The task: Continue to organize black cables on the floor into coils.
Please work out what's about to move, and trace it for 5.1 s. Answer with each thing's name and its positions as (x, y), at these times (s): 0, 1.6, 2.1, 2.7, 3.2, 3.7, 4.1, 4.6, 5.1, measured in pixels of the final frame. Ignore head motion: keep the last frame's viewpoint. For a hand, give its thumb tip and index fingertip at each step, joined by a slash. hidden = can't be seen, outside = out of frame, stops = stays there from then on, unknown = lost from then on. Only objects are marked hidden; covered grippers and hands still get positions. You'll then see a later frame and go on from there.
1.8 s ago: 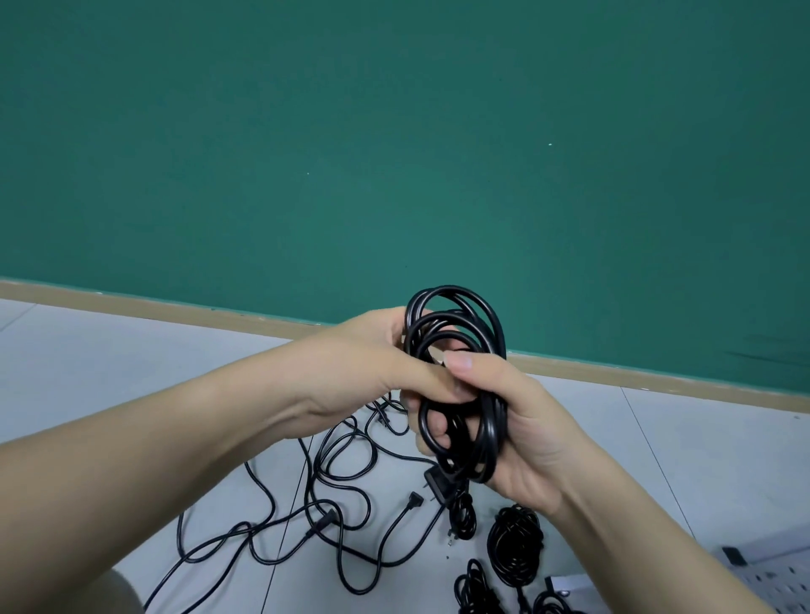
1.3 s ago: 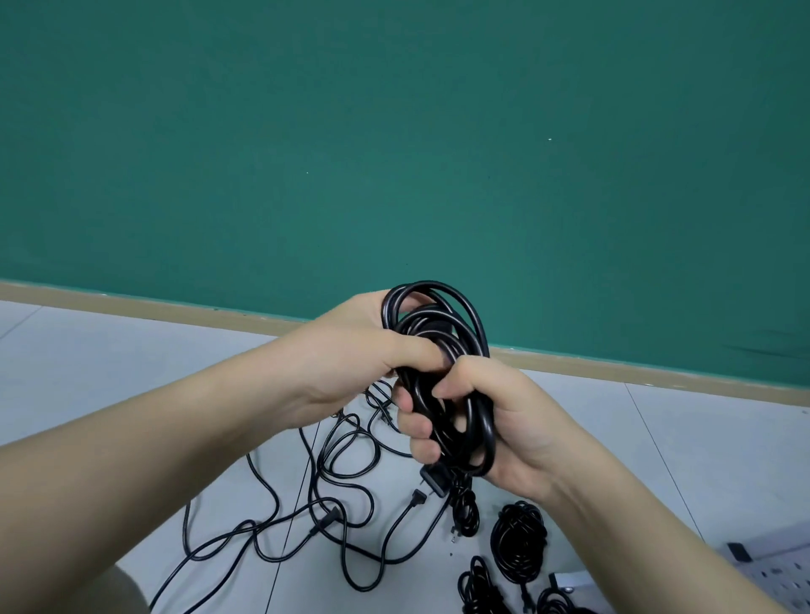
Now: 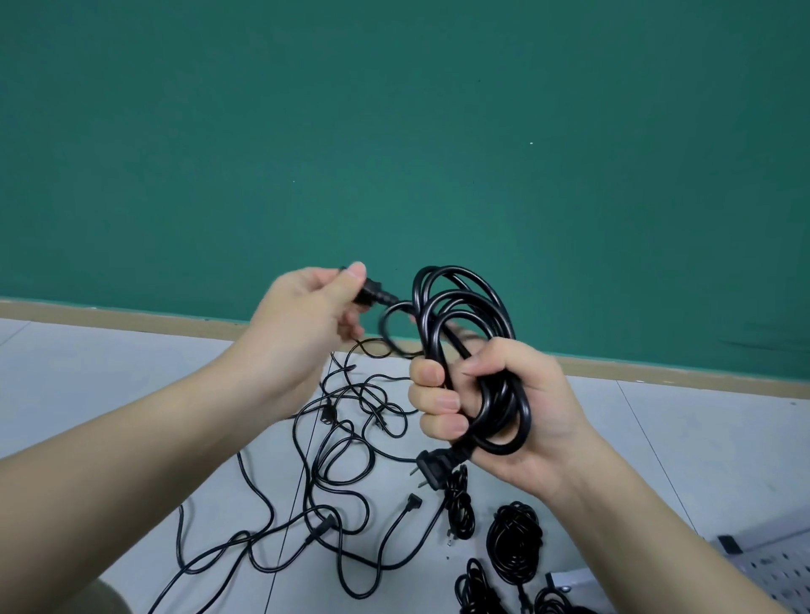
coiled black power cord: (466, 358) (478, 374) (501, 356) (304, 517) (427, 395) (414, 373) (431, 358) (436, 351) (445, 353)
left hand: (356, 271)/(363, 294) (377, 394)/(327, 407) (393, 410)/(338, 423) (406, 402)/(345, 418) (375, 394)/(357, 424) (429, 386)/(380, 424) (434, 350)/(396, 405) (439, 339)/(381, 382) (446, 343)/(454, 346)
right hand: (454, 373)/(458, 366) (450, 396)/(475, 368) (469, 353)/(481, 337) (286, 597)/(312, 578) (407, 420)/(424, 400) (419, 391)/(412, 388) (398, 412)/(424, 398) (383, 425)/(403, 378) (441, 402)/(424, 376)

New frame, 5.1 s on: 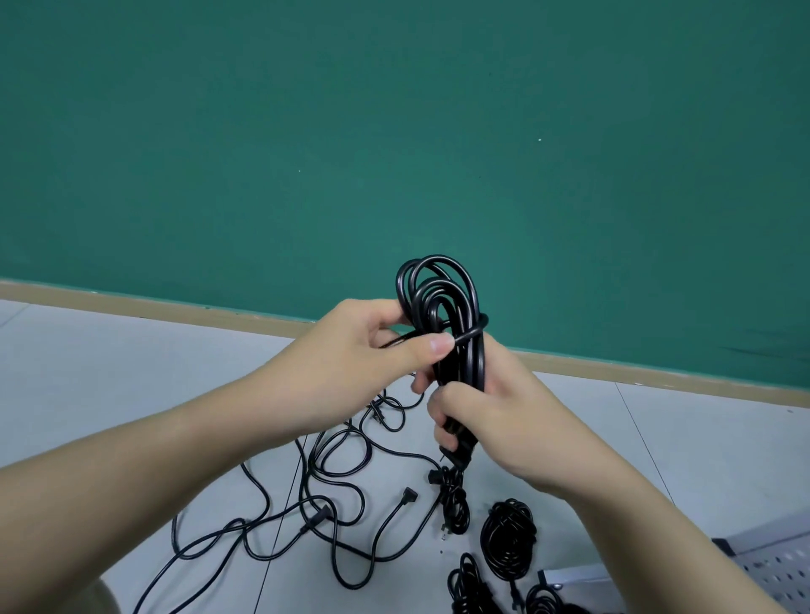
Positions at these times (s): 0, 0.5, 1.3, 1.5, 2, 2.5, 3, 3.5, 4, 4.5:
coiled black power cord: (449, 344) (445, 335) (457, 357) (418, 361) (318, 449) (424, 363) (435, 356) (453, 348) (468, 335) (456, 340)
left hand: (451, 333)/(459, 338) (447, 343)/(416, 391) (403, 377)/(354, 391) (407, 392)/(377, 393) (385, 401)/(345, 416) (412, 364)/(414, 388) (469, 365)/(443, 393) (473, 350)/(470, 335) (434, 318)/(456, 337) (427, 295)/(423, 349)
right hand: (443, 394)/(427, 367) (441, 364)/(435, 360) (441, 390)/(453, 386) (428, 392)/(433, 396) (326, 485)/(365, 494) (357, 408)/(390, 392) (419, 387)/(417, 387) (434, 334)/(439, 353) (484, 294)/(430, 330) (468, 299)/(414, 298)

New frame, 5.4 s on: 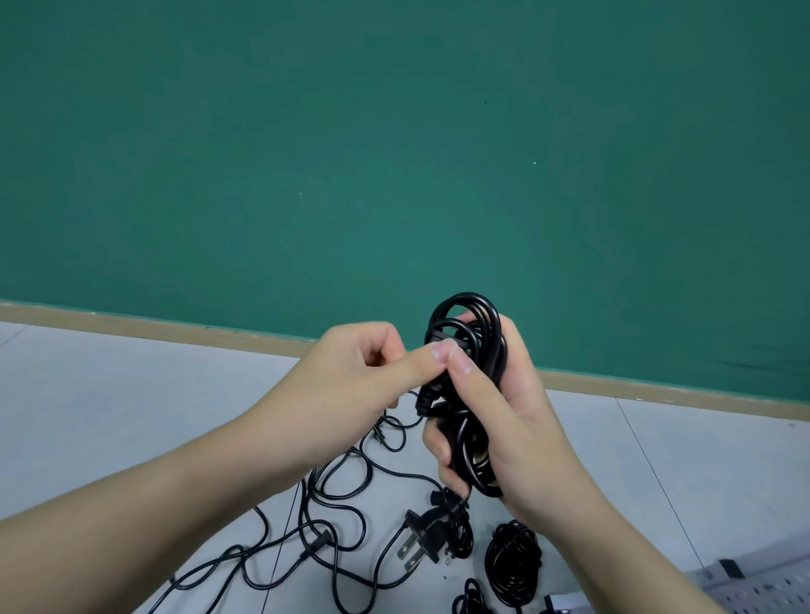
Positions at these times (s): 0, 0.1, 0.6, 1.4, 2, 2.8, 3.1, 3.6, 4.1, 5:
coiled black power cord: (466, 390) (461, 391) (443, 390) (469, 370) (473, 378) (458, 520) outside outside outside outside
long black two-prong power cord: (244, 553) (244, 553) (244, 553) (244, 553) (244, 553) (244, 553) (244, 553) (244, 553) (257, 554) (250, 396)
left hand: (456, 347)/(404, 382) (454, 353)/(423, 347) (443, 367)/(409, 351) (437, 355)/(446, 299) (412, 336)/(419, 312) (455, 497)/(463, 519) outside (392, 613)/outside (415, 529)/(409, 551) (302, 215)/(300, 280)
right hand: (447, 354)/(446, 353) (446, 355)/(444, 354) (417, 385)/(422, 362) (437, 355)/(436, 339) (472, 374)/(438, 333) (454, 512)/(457, 527) outside (433, 608)/outside (439, 534)/(424, 507) (487, 291)/(465, 336)

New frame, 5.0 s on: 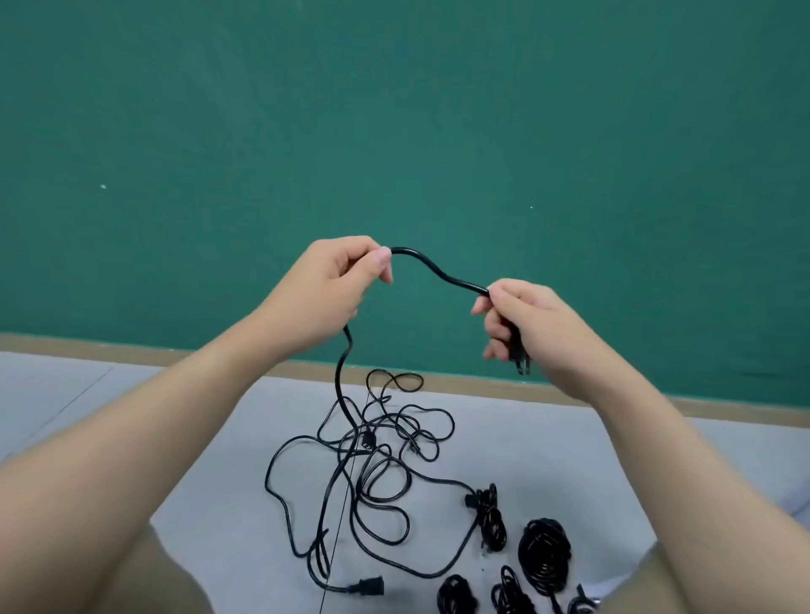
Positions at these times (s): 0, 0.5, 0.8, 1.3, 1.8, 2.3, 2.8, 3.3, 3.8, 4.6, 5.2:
long black two-prong power cord: (344, 367) (414, 374) (421, 384) (436, 374) (433, 345) (454, 357) (457, 389) (503, 319) (499, 351) (555, 342) (516, 340)
left hand: (383, 249)/(382, 285) (423, 290)/(443, 317) (452, 324)/(457, 360) (459, 332)/(449, 390) (433, 343)/(410, 354) (478, 333)/(456, 315) (479, 354)/(448, 367) (444, 323)/(426, 359) (481, 343)/(461, 382) (481, 361)/(445, 380) (466, 317)/(455, 334)
right hand: (493, 291)/(481, 319) (508, 295)/(513, 328) (515, 300)/(499, 329) (454, 317)/(450, 331) (525, 334)/(523, 326) (459, 363)/(449, 387) (457, 388)/(453, 415) (527, 323)/(531, 340) (481, 339)/(490, 360) (581, 313)/(590, 319) (475, 343)/(488, 338)

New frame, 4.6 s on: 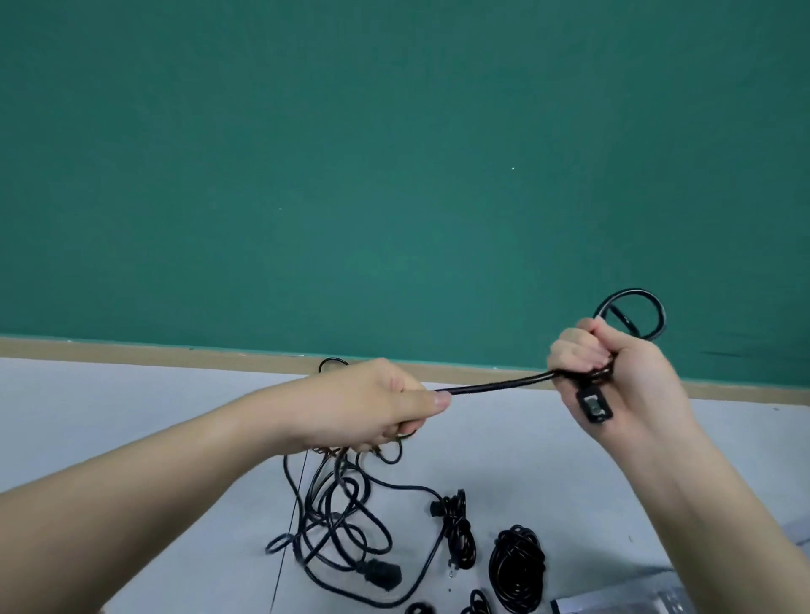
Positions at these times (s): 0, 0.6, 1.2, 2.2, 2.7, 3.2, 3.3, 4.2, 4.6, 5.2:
long black two-prong power cord: (557, 373) (501, 367) (462, 404) (506, 370) (549, 360) (450, 414) (447, 414) (515, 375) (498, 386) (592, 363)
left hand: (451, 397)/(399, 431) (430, 341)/(414, 364) (458, 340)/(413, 321) (453, 394)/(450, 447) (457, 387)/(428, 424) (467, 392)/(412, 396) (464, 398)/(396, 389) (409, 353)/(410, 392) (452, 390)/(437, 438) (436, 394)/(399, 429)
right hand: (583, 319)/(599, 332) (443, 388)/(462, 366) (428, 395)/(420, 444) (465, 336)/(459, 379) (521, 315)/(538, 340) (394, 466)/(386, 440) (399, 454)/(393, 438) (478, 340)/(455, 352) (434, 371)/(449, 403) (561, 324)/(565, 345)

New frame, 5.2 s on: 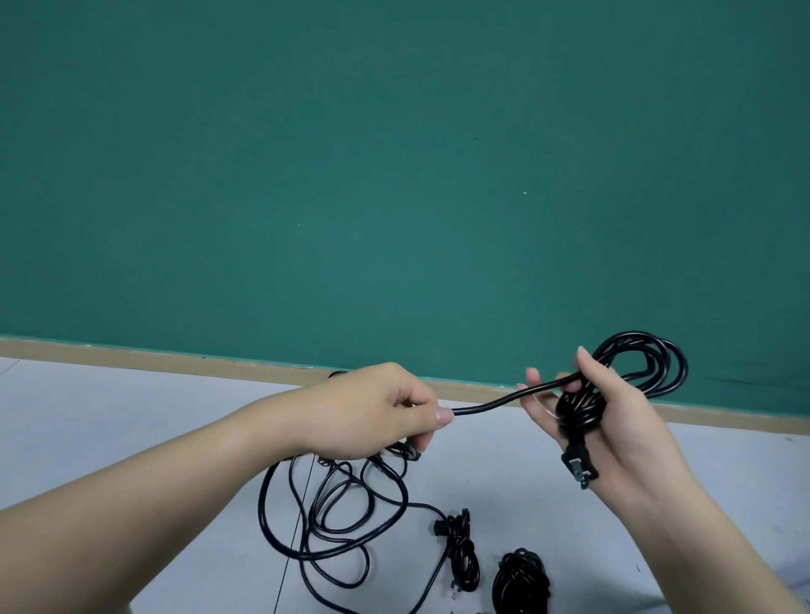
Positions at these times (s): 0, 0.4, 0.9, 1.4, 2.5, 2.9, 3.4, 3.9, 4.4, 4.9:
long black two-prong power cord: (604, 386) (579, 403) (569, 407) (507, 434) (612, 378) (635, 369) (619, 368) (477, 471) (536, 396) (519, 396)
left hand: (450, 411)/(414, 444) (472, 454)/(429, 487) (437, 379)/(385, 400) (457, 339)/(386, 371) (487, 428)/(448, 456) (460, 457)/(417, 479) (475, 454)/(419, 478) (484, 426)/(457, 450) (466, 421)/(396, 417) (467, 465)/(466, 418)
right hand: (572, 347)/(576, 368) (529, 364)/(554, 383) (513, 389)/(527, 409) (498, 484)/(446, 450) (581, 376)/(573, 343) (602, 355)/(602, 338) (579, 336)/(594, 350) (460, 512)/(429, 494) (534, 444)/(489, 395) (508, 438)/(469, 388)

